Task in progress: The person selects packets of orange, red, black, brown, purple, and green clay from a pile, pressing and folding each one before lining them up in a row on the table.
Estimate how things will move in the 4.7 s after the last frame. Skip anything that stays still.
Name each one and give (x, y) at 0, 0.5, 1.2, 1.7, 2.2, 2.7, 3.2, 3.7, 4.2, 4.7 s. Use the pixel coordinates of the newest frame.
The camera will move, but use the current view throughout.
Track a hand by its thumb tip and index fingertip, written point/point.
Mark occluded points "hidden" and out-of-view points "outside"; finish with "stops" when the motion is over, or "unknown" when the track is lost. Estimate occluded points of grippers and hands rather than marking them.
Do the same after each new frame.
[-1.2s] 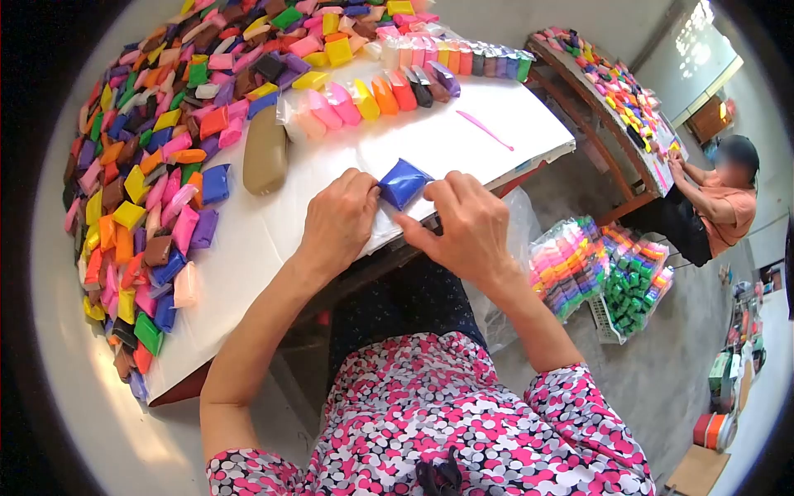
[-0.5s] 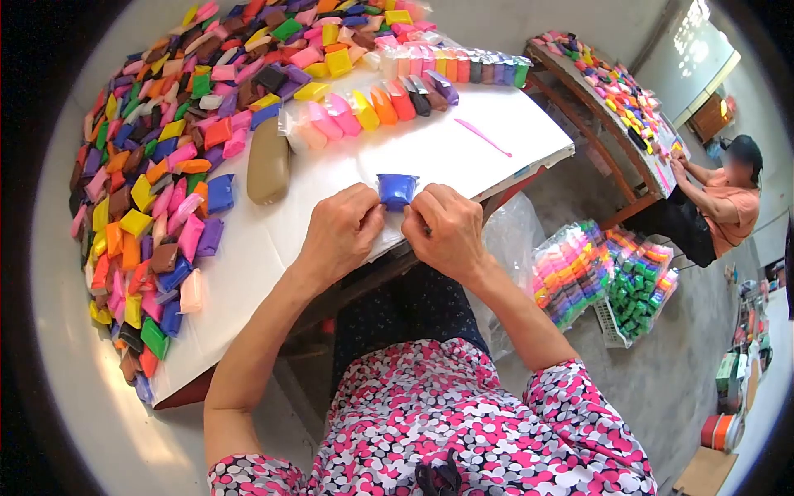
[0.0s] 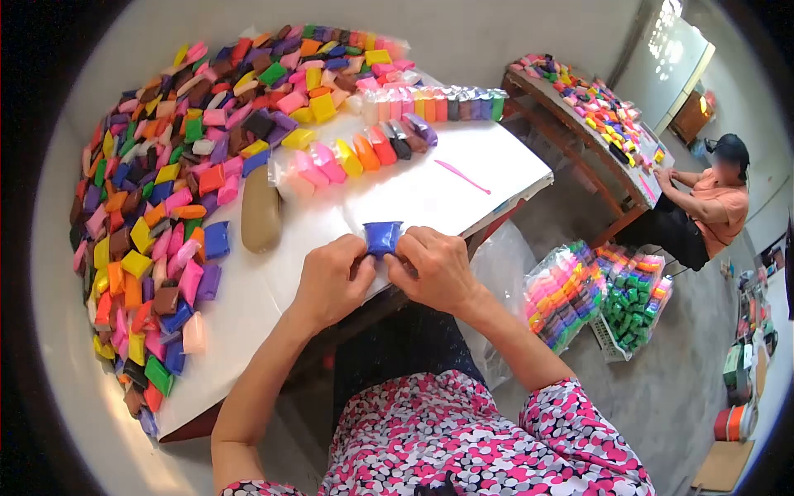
blue clay packet: (382, 237) (379, 239) (389, 238) (405, 220) (440, 119) (435, 124) stops
green clay packet: (191, 227) (191, 227) (191, 227) (191, 227) (191, 227) (191, 227) (191, 227) (186, 223) (181, 218) (174, 211)
left hand: (367, 259)/(359, 261) (360, 259)/(352, 263) (372, 270)/(362, 273) (376, 277)/(380, 260) (369, 269)/(379, 250) (372, 269)/(378, 254) (373, 276)/(369, 264) (199, 220)/(199, 220) (198, 214)/(199, 213) (149, 207)/(155, 199)
right hand: (394, 255)/(410, 257) (387, 257)/(403, 259) (406, 247)/(419, 243) (397, 236)/(411, 215) (447, 130)/(437, 107) (449, 136)/(438, 116) (371, 224)/(374, 219) (376, 220)/(381, 215) stops

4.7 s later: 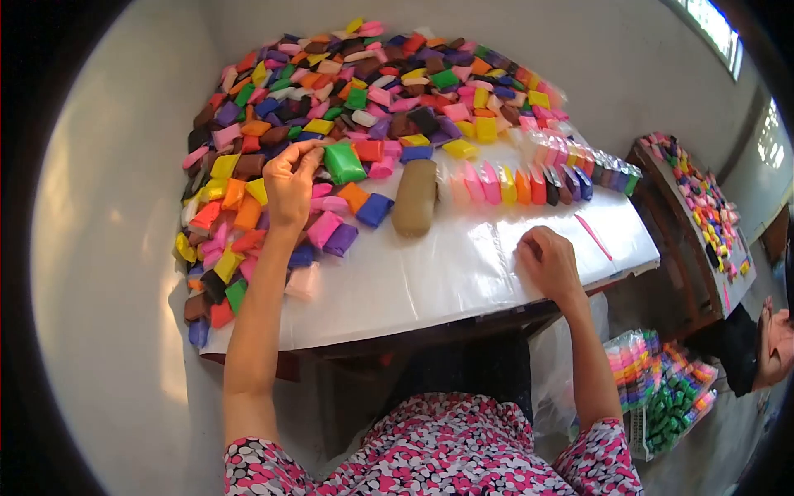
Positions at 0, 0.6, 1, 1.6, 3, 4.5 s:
green clay packet: (344, 162) (507, 260) (513, 282) (516, 280) (531, 287) (626, 206)
left hand: (319, 147)/(327, 143) (488, 243)/(493, 235) (503, 304)/(495, 295) (503, 297)/(495, 295) (512, 303)/(504, 295) (535, 264)/(533, 240)
right hand: (524, 246)/(528, 245) (521, 278)/(527, 269) (524, 301)/(531, 294) (520, 303)/(532, 304) (529, 317)/(538, 323) (618, 210)/(621, 194)

